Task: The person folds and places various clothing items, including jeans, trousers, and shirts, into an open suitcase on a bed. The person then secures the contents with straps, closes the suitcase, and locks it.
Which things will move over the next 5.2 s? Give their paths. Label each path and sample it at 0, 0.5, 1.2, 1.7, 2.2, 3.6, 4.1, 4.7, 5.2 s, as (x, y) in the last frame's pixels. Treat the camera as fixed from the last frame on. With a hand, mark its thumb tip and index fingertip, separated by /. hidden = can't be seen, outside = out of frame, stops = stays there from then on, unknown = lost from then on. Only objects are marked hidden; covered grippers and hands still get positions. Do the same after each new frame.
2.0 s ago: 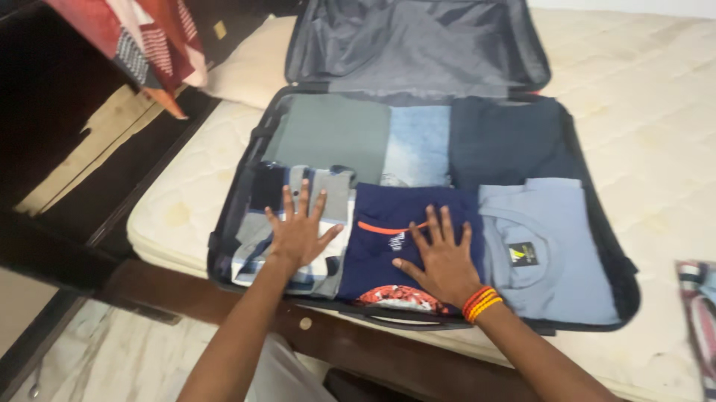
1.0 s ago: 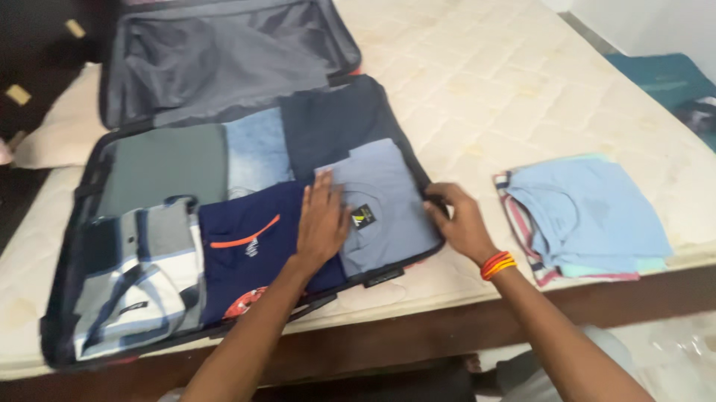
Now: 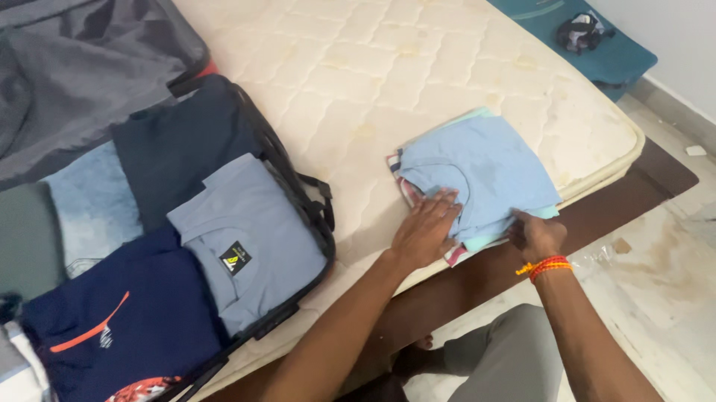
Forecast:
light blue folded T-shirt: (479, 173) (482, 174) (489, 156) (455, 129) (268, 205) (256, 229) (256, 233) (241, 239) (240, 239)
left hand: (456, 245)/(459, 205) (460, 248)/(470, 212) (454, 253)/(451, 249) (424, 233)/(444, 243) (154, 199)/(203, 165) (244, 235)/(204, 215) (244, 237)/(206, 215) (244, 239)/(206, 217) (263, 256)/(226, 229)
right hand: (515, 211)/(519, 217) (533, 210)/(526, 217) (504, 165)/(506, 151) (471, 131)/(455, 125) (324, 179)/(308, 168) (272, 202)/(301, 179) (274, 205)/(307, 175) (318, 256)/(319, 246) (335, 276)/(331, 253)

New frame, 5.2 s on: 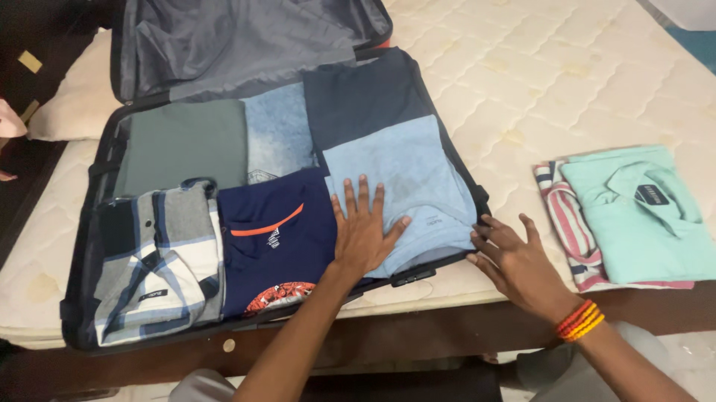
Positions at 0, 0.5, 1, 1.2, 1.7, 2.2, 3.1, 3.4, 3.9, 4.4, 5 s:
mint green folded polo shirt: (638, 216) (638, 216) (638, 216) (638, 216) (637, 220) (648, 213) (673, 145) (563, 125) (374, 160) (274, 119) (267, 122)
left hand: (408, 219)/(378, 185) (407, 218)/(376, 184) (438, 183)/(412, 145) (452, 178)/(431, 141) (446, 171)/(428, 142) (585, 221)/(584, 201) (515, 136)/(587, 148) (473, 100)/(507, 93) (321, 143)/(339, 136) (245, 123)/(234, 110) (289, 123)/(270, 100)
right hand: (475, 260)/(476, 237) (476, 234)/(472, 228) (525, 233)/(527, 219) (567, 242)/(569, 226) (647, 269)/(654, 280) (676, 253)/(663, 248) (699, 172)/(682, 148) (596, 188)/(594, 127) (429, 135)/(413, 130) (312, 118)/(323, 94) (290, 115)/(302, 91)

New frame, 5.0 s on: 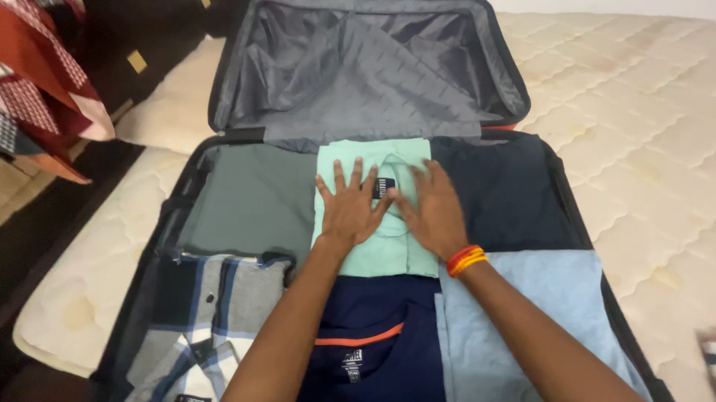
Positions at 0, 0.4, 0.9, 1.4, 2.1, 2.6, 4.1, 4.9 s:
pink, navy and white striped polo shirt: (709, 360) (709, 360) (709, 360) (709, 360) outside (700, 391) (711, 291) (479, 201)
left hand: (392, 199)/(375, 165) (386, 207)/(380, 175) (395, 213)/(381, 176) (418, 242)/(409, 209) outside outside (713, 382)/outside (422, 193)/(430, 188)
right hand: (399, 195)/(418, 168) (379, 204)/(395, 176) (384, 242)/(401, 199) (533, 288)/(545, 248) outside outside outside (568, 209)/(563, 174)

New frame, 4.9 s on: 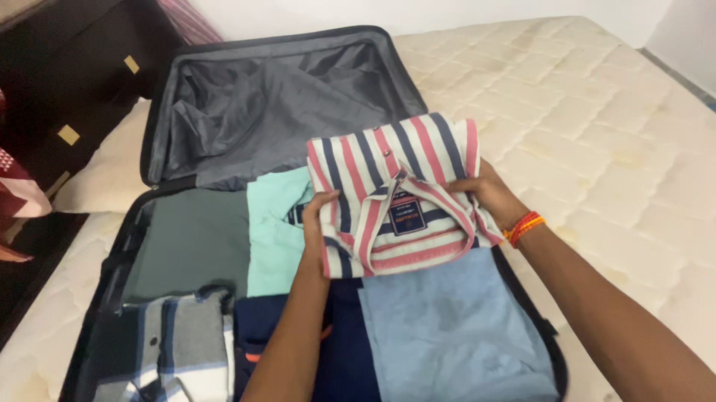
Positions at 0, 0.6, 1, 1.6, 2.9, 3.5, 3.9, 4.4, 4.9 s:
black suitcase strap with buckle: (548, 331) (548, 331) (548, 331) (548, 331) (525, 314) (562, 255) (390, 261) (357, 289) (270, 299)
left hand: (333, 198)/(343, 193) (349, 188)/(332, 172) (377, 195)/(352, 171) (376, 199)/(354, 172) (411, 261)/(396, 229) (416, 267)/(412, 247) (384, 227)/(382, 208) (361, 261)/(364, 256) (300, 257)/(297, 233)
right hand: (447, 186)/(441, 158) (439, 184)/(448, 173) (421, 170)/(442, 162) (411, 210)/(426, 190) (505, 303)/(496, 310) (552, 247)/(544, 250) (402, 286)/(399, 270) (376, 303)/(383, 298) (313, 267)/(310, 259)

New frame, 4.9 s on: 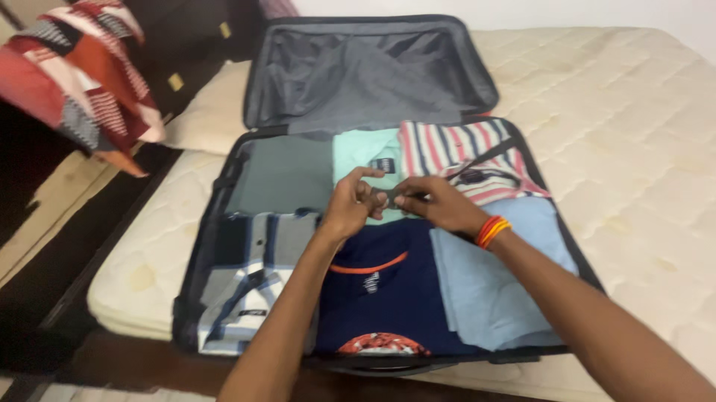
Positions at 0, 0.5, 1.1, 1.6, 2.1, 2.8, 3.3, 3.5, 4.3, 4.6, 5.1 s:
black suitcase strap with buckle: (388, 199) (282, 194) (267, 221) (273, 222) (278, 224) (276, 224) (281, 224) (290, 218) (300, 207) (306, 212) (371, 208)
black suitcase strap with buckle: (181, 308) (187, 308) (191, 308) (108, 196) (135, 214) (163, 232) (185, 177) (244, 197) (281, 207) (287, 212) (351, 209)
left hand: (387, 195)/(385, 177) (230, 197)/(236, 196) (217, 272)/(227, 277) (98, 186)/(122, 178) (153, 195)/(164, 202) (177, 226)/(186, 224) (213, 190)/(215, 166) (255, 197)/(268, 185) (284, 207)/(287, 208) (290, 207)/(293, 209) (342, 200)/(346, 199)
right hand: (398, 202)/(393, 199) (297, 195)/(298, 199) (286, 225)/(288, 223) (290, 224)/(293, 221) (294, 225)/(296, 223) (292, 224)/(295, 223) (296, 224)/(295, 223) (297, 221)/(297, 220) (308, 207)/(303, 210) (316, 214)/(311, 216) (388, 199)/(383, 195)

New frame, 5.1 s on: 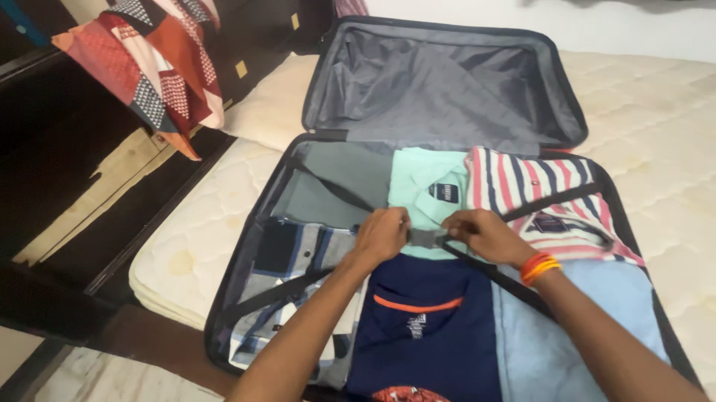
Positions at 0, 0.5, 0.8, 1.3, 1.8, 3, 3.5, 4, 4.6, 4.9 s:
black suitcase strap with buckle: (434, 238) (443, 255) stops
black suitcase strap with buckle: (414, 237) (424, 253) (424, 253) (424, 253) (424, 253) hidden hidden hidden hidden hidden
red suitcase with grey-lined lid: (443, 86) (443, 86) (443, 86) (443, 86) (443, 86) (442, 83) (444, 65) (443, 55) (428, 24) (418, 25)
left hand: (401, 223)/(405, 221) (421, 272)/(417, 239) (435, 287)/(416, 245) (437, 279)/(419, 243) (452, 156)/(445, 154) (532, 168)/(517, 142) (605, 45)/(571, 53) (595, 49)/(585, 36) (622, 65)/(619, 48) (619, 99)/(620, 69)
right hand: (453, 230)/(446, 224) (441, 294)/(448, 253) (435, 306)/(446, 262) (438, 299)/(444, 260) (566, 163)/(567, 158) (586, 125)/(586, 128) (596, 116)/(598, 113) (586, 125)/(593, 114) outside outside

